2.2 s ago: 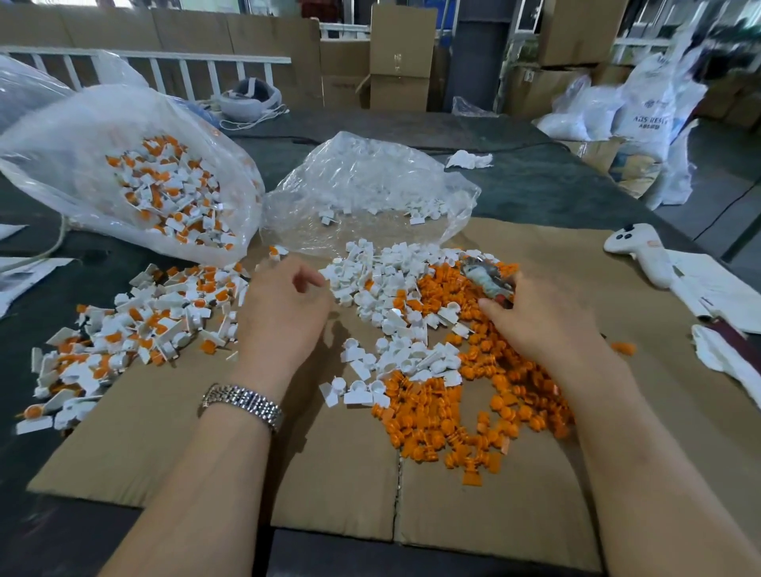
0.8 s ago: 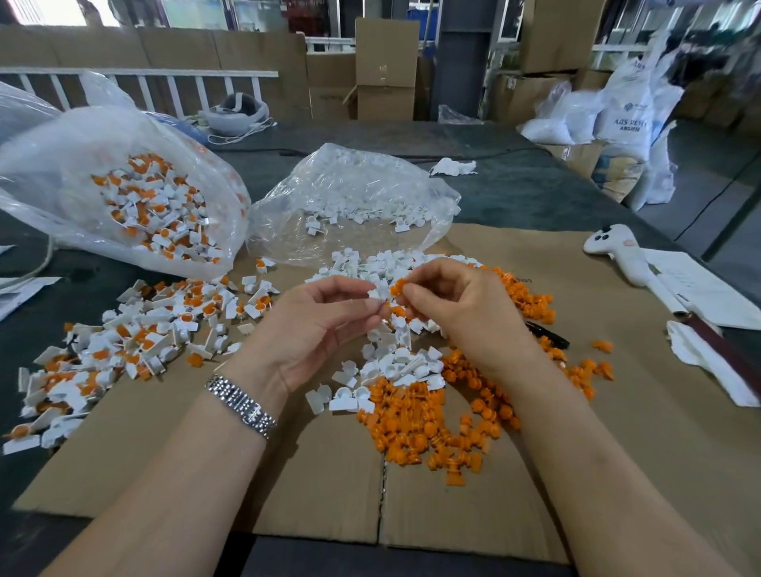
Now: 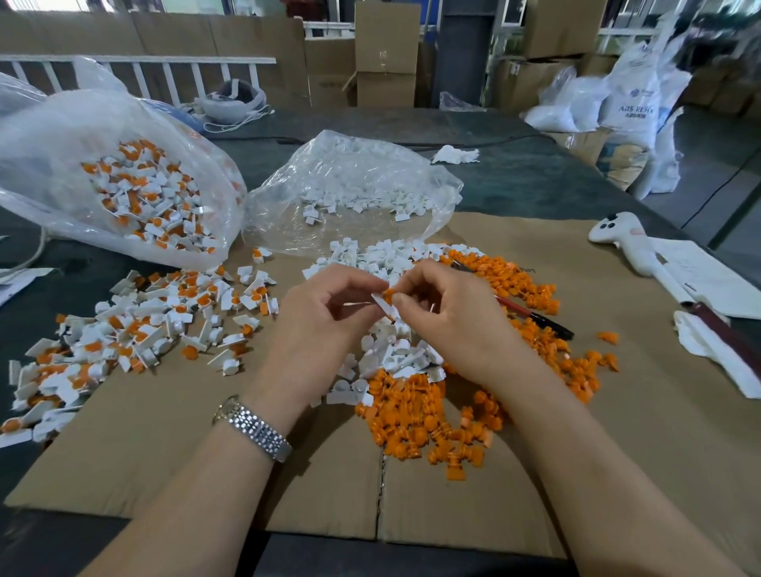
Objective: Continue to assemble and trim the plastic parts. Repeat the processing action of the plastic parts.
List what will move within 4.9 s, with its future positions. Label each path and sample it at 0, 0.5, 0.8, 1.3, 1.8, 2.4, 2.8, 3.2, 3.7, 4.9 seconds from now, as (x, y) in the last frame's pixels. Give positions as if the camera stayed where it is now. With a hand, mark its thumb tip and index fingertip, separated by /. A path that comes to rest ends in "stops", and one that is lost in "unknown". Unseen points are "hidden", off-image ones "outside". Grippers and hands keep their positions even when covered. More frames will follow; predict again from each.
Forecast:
red-handled cutting pliers with taped neck: (504, 302) (504, 302) (504, 302) (504, 302) (504, 302) (488, 294) (414, 285) (378, 307) (384, 315) (500, 299)
small white plastic part: (384, 306) (376, 289) (373, 292) (372, 285) (369, 286) (350, 279) (331, 262) (326, 265) (333, 272) hidden
small orange plastic cap: (389, 295) (391, 284) (385, 288) (385, 290) (379, 289) (358, 276) (340, 261) (333, 263) (340, 267) hidden
left hand: (381, 308)/(388, 288) (382, 298)/(388, 274) (380, 300)/(382, 278) (376, 298)/(370, 293) (372, 295)/(373, 291) (356, 280)/(354, 279) (338, 267)/(338, 269) (331, 268)/(327, 272) (337, 275)/(334, 278) (347, 305)/(356, 297)
right hand: (394, 296)/(394, 297) (391, 295)/(392, 277) (392, 298)/(380, 275) (385, 302)/(380, 276) (401, 278)/(407, 247) (476, 296)/(500, 294) (405, 300)/(406, 319) (366, 308)/(372, 336) (362, 309)/(382, 341) (429, 332)/(426, 328)

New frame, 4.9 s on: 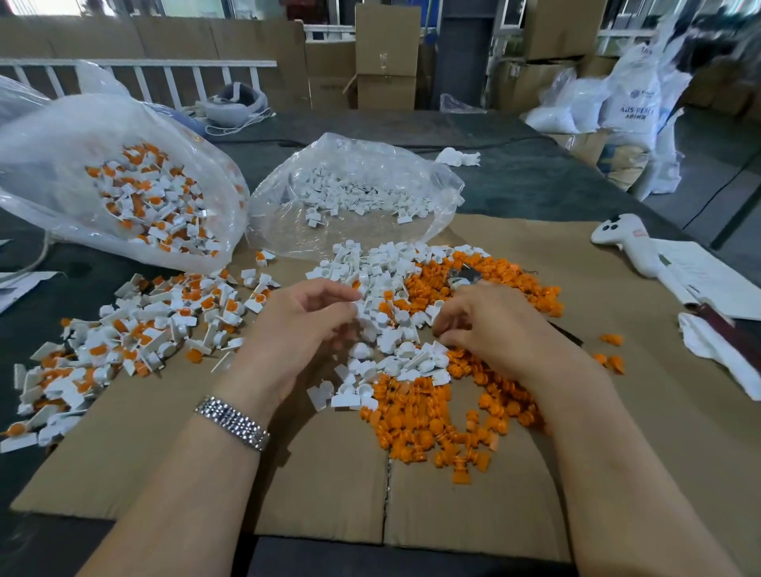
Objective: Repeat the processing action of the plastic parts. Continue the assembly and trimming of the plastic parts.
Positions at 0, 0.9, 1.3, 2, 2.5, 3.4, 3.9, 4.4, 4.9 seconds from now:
red-handled cutting pliers with taped neck: (497, 297) (497, 297) (497, 297) (497, 297) (497, 297) (497, 297) (488, 307) (501, 269) (410, 306)
small white plastic part: (359, 310) (380, 299) (381, 295) (368, 281) (372, 285) (367, 287) (360, 290) (344, 281) (335, 270)
small orange plastic cap: hidden (389, 295) (385, 283) (380, 281) (384, 284) (377, 291) (369, 290) (354, 280) (343, 269)
left hand: (351, 308)/(360, 300) (374, 309)/(382, 292) (381, 293)/(376, 278) (367, 292)/(375, 273) (373, 282)/(379, 275) (373, 300)/(365, 298) (366, 296)/(361, 289) (356, 284)/(349, 283) (346, 273)/(337, 276)
right hand: (434, 335)/(430, 331) (395, 293)/(391, 290) (384, 280)/(390, 287) (387, 295)/(389, 268) (387, 292)/(382, 267) (383, 300)/(378, 277) (468, 295)/(501, 283) (479, 271)/(494, 290) (384, 314)/(396, 342)

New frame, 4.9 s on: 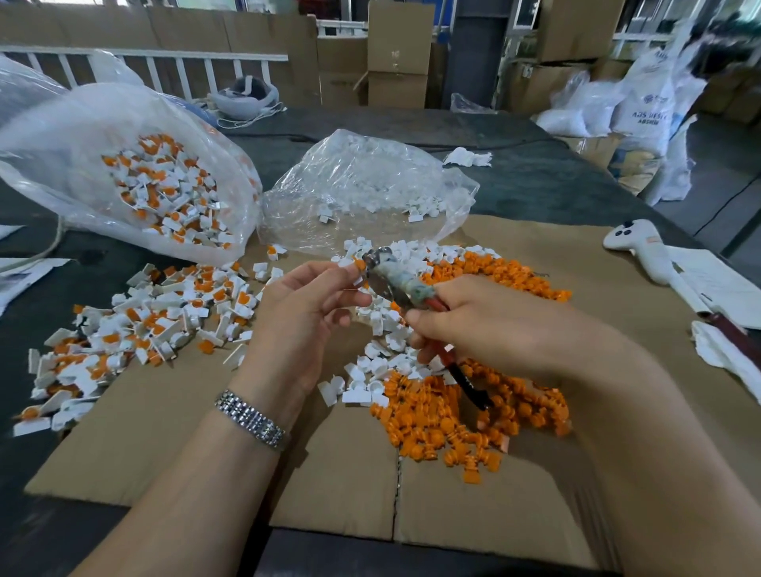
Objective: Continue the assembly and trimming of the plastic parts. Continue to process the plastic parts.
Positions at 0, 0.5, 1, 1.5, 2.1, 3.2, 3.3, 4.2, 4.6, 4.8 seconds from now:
red-handled cutting pliers with taped neck: (433, 305) (424, 318) (467, 283) (501, 302) (548, 315) stops
small white plastic part: hidden hidden hidden (374, 317) (382, 313) (395, 297) stops
left hand: (361, 269)/(353, 272) (363, 280)/(356, 282) (352, 271)/(352, 277) (378, 314)/(376, 308) (383, 298)/(380, 303) (398, 313)/(395, 289) (400, 314)/(393, 290) (401, 309)/(394, 289) (394, 308)/(399, 295) (393, 306)/(396, 299)
right hand: (399, 311)/(410, 340) (390, 312)/(410, 345) (432, 276)/(450, 318) (469, 304)/(511, 289) (456, 314)/(471, 311) (417, 293)/(409, 279) (411, 299)/(408, 286) (408, 302)/(403, 273) (403, 312)/(403, 288) (397, 317)/(404, 292)

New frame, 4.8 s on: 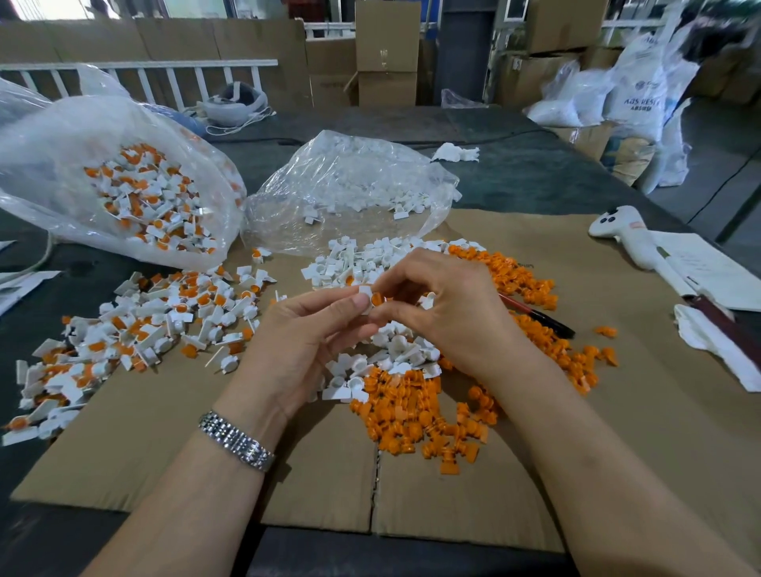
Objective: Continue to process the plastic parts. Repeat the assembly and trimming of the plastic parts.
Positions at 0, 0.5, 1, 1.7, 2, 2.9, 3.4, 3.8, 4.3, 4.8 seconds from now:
red-handled cutting pliers with taped neck: (510, 302) (510, 302) (476, 298) (401, 286) (379, 299) (385, 298) (481, 288) (476, 291) stops
small white plastic part: (365, 295) (366, 300) (345, 286) (312, 270) (308, 269) (305, 273) (276, 301) hidden hidden hidden
small orange plastic cap: (377, 299) (376, 302) (356, 287) (322, 268) (318, 267) (309, 267) (271, 304) hidden hidden hidden
small white plastic part: hidden hidden hidden hidden hidden hidden hidden (348, 313) (359, 306) (367, 303)
left hand: (365, 302)/(370, 295) (369, 308)/(368, 302) (351, 291)/(347, 286) (319, 272)/(313, 272) (317, 270)/(310, 272) (297, 268)/(302, 272) (368, 329)/(354, 328) (348, 307)/(346, 298) (353, 314)/(354, 295) (363, 310)/(374, 292)
right hand: (372, 313)/(377, 288) (371, 315)/(379, 294) (461, 300)/(501, 308) (390, 299)/(393, 324) (367, 304)/(374, 333) (363, 299)/(391, 336) (457, 294)/(496, 283) (447, 296)/(451, 284) (446, 304)/(438, 301) (398, 290)/(414, 281)

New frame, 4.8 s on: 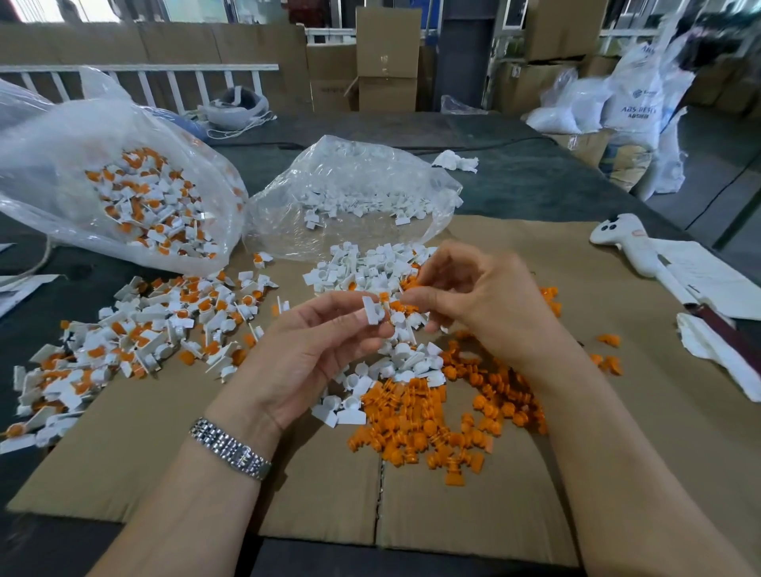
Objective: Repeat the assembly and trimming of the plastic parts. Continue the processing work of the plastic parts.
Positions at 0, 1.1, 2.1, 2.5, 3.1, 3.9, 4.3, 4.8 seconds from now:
red-handled cutting pliers with taped neck: (483, 300) (483, 300) (489, 301) (491, 301) (404, 312) (385, 327) (432, 293) (494, 303)
small white plastic part: (372, 310) (368, 308) (355, 304) (344, 299) (325, 284) (322, 293) (291, 289) hidden
small orange plastic cap: (410, 284) (378, 301) (365, 305) (354, 299) (334, 281) (330, 286) (297, 287) hidden
left hand: (368, 318)/(379, 299) (361, 311)/(367, 289) (360, 311)/(357, 304) (352, 301)/(350, 296) (329, 284)/(327, 281) (328, 292)/(323, 291) (280, 282)/(283, 284) (356, 363)/(357, 358)
right hand: (403, 298)/(419, 288) (386, 311)/(386, 300) (437, 271)/(457, 263) (478, 304)/(505, 316) (384, 320)/(390, 344) (356, 322)/(383, 350) (399, 300)/(428, 317) (462, 306)/(498, 299)

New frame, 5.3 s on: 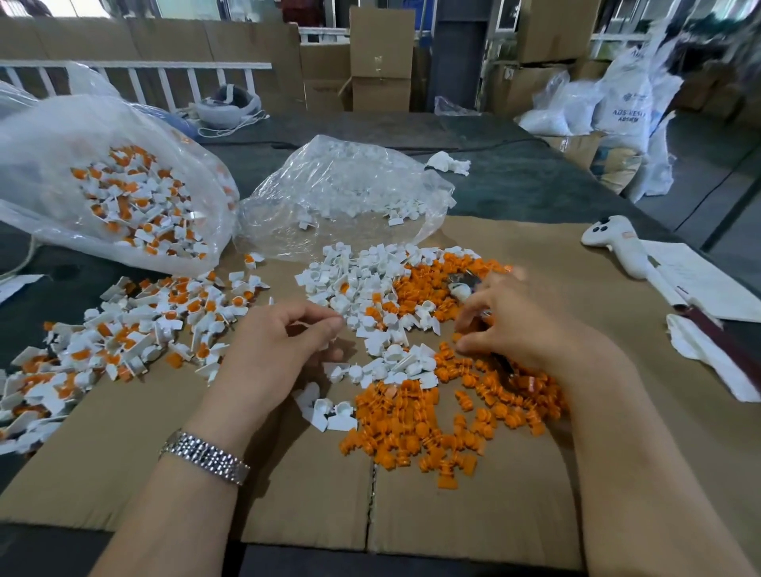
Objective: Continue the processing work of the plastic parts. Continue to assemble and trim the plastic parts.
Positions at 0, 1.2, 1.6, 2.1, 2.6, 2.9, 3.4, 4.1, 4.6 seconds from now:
red-handled cutting pliers with taped neck: (484, 305) (484, 305) (484, 305) (484, 305) (484, 305) (488, 293) (493, 279) (388, 325) (382, 337)
small white plastic part: (338, 325) (361, 324) (357, 309) (357, 314) (355, 306) (350, 311) (334, 297) (317, 285) (319, 293)
small orange plastic cap: hidden hidden (371, 304) (368, 310) (366, 309) (360, 311) (344, 294) (327, 283) (326, 290)
left hand: (335, 318)/(342, 318) (361, 332)/(369, 302) (361, 319)/(373, 302) (361, 316)/(367, 294) (358, 320)/(355, 313) (356, 319)/(355, 314) (342, 297)/(342, 298) (322, 282)/(324, 289) (324, 297)/(322, 300)
right hand: (448, 342)/(456, 329) (371, 312)/(379, 319) (374, 319)/(375, 308) (376, 319)/(368, 297) (367, 314)/(362, 294) (424, 278)/(435, 254) (477, 276)/(488, 291) (361, 323)/(376, 350) (344, 326)/(376, 354)

